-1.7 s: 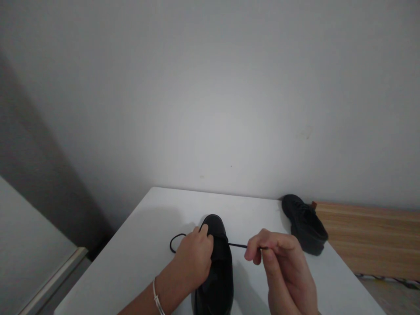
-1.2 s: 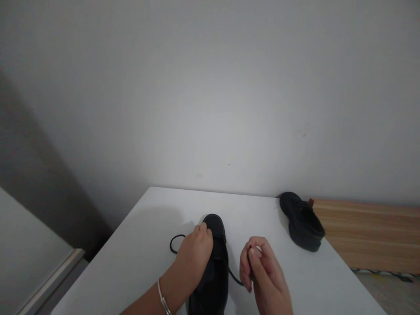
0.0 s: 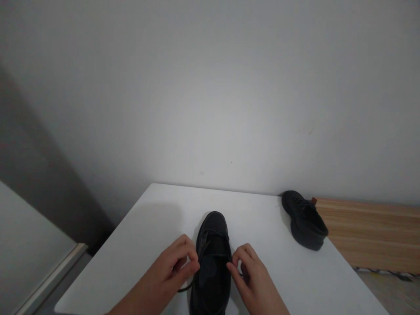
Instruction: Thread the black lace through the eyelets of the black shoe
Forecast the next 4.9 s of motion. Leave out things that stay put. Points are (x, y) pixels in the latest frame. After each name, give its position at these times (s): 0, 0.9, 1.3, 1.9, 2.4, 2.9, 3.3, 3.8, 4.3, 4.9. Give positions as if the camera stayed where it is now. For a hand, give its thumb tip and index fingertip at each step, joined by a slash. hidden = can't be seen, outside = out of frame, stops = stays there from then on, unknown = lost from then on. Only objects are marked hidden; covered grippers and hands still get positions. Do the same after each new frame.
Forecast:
black shoelace: (211, 237) (214, 236) (184, 289) (183, 286) (185, 266) (211, 230) (228, 231) (215, 228) (216, 231) (218, 232)
left hand: (201, 260)/(196, 272) (207, 267)/(197, 274) (202, 268)/(195, 269) (201, 266)/(192, 269) (197, 238)/(191, 247) (213, 238)/(213, 247) (227, 243)/(224, 245) (181, 205)/(181, 191) (183, 216)/(183, 219) (200, 239)/(203, 243)
right hand: (230, 261)/(232, 272) (226, 266)/(238, 282) (228, 270)/(242, 284) (231, 267)/(247, 279) (233, 252)/(248, 261) (231, 233)/(234, 247) (228, 220)/(221, 221) (259, 210)/(258, 217) (259, 227)/(254, 226) (239, 237)/(237, 239)

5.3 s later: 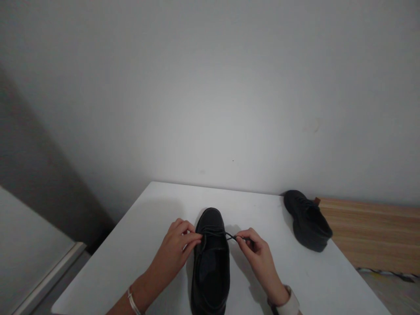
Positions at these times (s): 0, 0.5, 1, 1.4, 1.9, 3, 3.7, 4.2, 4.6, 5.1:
black shoelace: (217, 233) (217, 233) (214, 232) (215, 235) (223, 238) (214, 236) (214, 234) (215, 237) (219, 242) (218, 240)
left hand: (199, 238)/(205, 240) (200, 239)/(208, 240) (204, 241)/(212, 242) (211, 235)/(217, 240) (190, 223)/(190, 232) (204, 249)/(201, 261) (208, 252)/(200, 264) (213, 255)/(212, 268) (220, 247)/(216, 261) (221, 249)/(222, 249)
right hand: (235, 236)/(235, 240) (230, 241)/(225, 240) (225, 241)/(217, 240) (221, 238)/(212, 240) (274, 224)/(272, 224) (231, 258)/(230, 277) (241, 264)/(246, 287) (226, 258)/(219, 272) (219, 256)/(212, 272) (219, 236)/(217, 240)

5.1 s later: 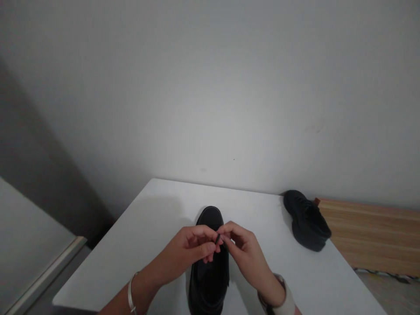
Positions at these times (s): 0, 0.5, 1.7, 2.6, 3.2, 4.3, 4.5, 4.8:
black leather shoe: (209, 263) (209, 263) (209, 263) (210, 261) (210, 265) (207, 270) (205, 271) (208, 266)
black shoelace: (217, 238) (219, 240) (212, 236) (214, 237) (214, 235) (211, 232) (229, 232) (224, 233)
left hand: (220, 247)/(221, 247) (211, 238)/(216, 232) (181, 239)/(181, 244) (197, 243)/(206, 243) (204, 245)/(211, 250) (225, 232)/(229, 235) (223, 226)/(227, 221) (211, 244)/(213, 246)
right hand: (218, 234)/(216, 238) (224, 228)/(220, 228) (234, 242)/(234, 247) (230, 249)/(224, 240) (224, 246)/(217, 249) (214, 245)/(216, 250) (216, 243)/(218, 250) (220, 233)/(219, 234)

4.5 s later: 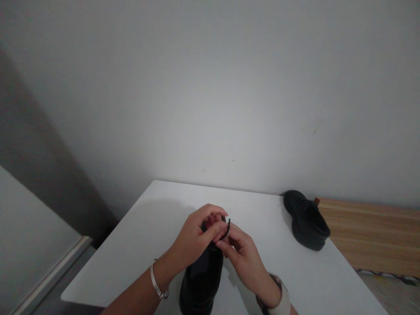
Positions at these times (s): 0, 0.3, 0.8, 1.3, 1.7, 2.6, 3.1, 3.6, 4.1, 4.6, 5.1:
black leather shoe: (205, 264) (208, 261) (217, 257) stops
black shoelace: (228, 229) (224, 231) (225, 223) (233, 238) (229, 236) (233, 258) (224, 233) (224, 230) (226, 234) stops
left hand: (222, 223)/(226, 219) (211, 241)/(212, 244) (219, 226)/(219, 235) (229, 238)/(230, 246) (225, 233)/(228, 243) (225, 247)/(231, 244) (222, 243)/(228, 242) (222, 243)/(226, 245) (221, 241)/(226, 245) (221, 243)/(227, 245) (215, 241)/(221, 248)
right hand: (215, 240)/(217, 247) (220, 231)/(218, 232) (228, 229)/(233, 224) (223, 234)/(221, 238) (239, 239)/(234, 240) (223, 238)/(219, 240) (221, 239)/(226, 238) (224, 233)/(216, 228) (230, 222)/(229, 225) (227, 229)/(229, 235) (232, 228)/(236, 236)

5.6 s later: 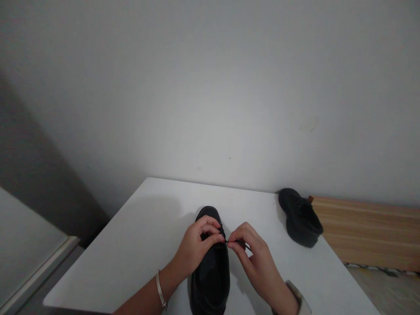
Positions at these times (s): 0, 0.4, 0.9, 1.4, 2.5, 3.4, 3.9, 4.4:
black shoelace: (226, 242) (225, 236) (226, 240) (227, 235) (234, 253) (219, 242) stops
left hand: (222, 235)/(220, 228) (220, 238)/(221, 238) (224, 243)/(226, 243) (226, 241)/(226, 243) (224, 239)/(221, 239) (213, 243)/(222, 244) (216, 240)/(223, 242) (215, 240)/(222, 242)
right hand: (230, 240)/(230, 249) (229, 229)/(230, 235) (224, 230)/(226, 235) (228, 235)/(221, 226) (228, 246)/(228, 256) (221, 245)/(217, 249) (222, 237)/(217, 239) (221, 237)/(217, 242)

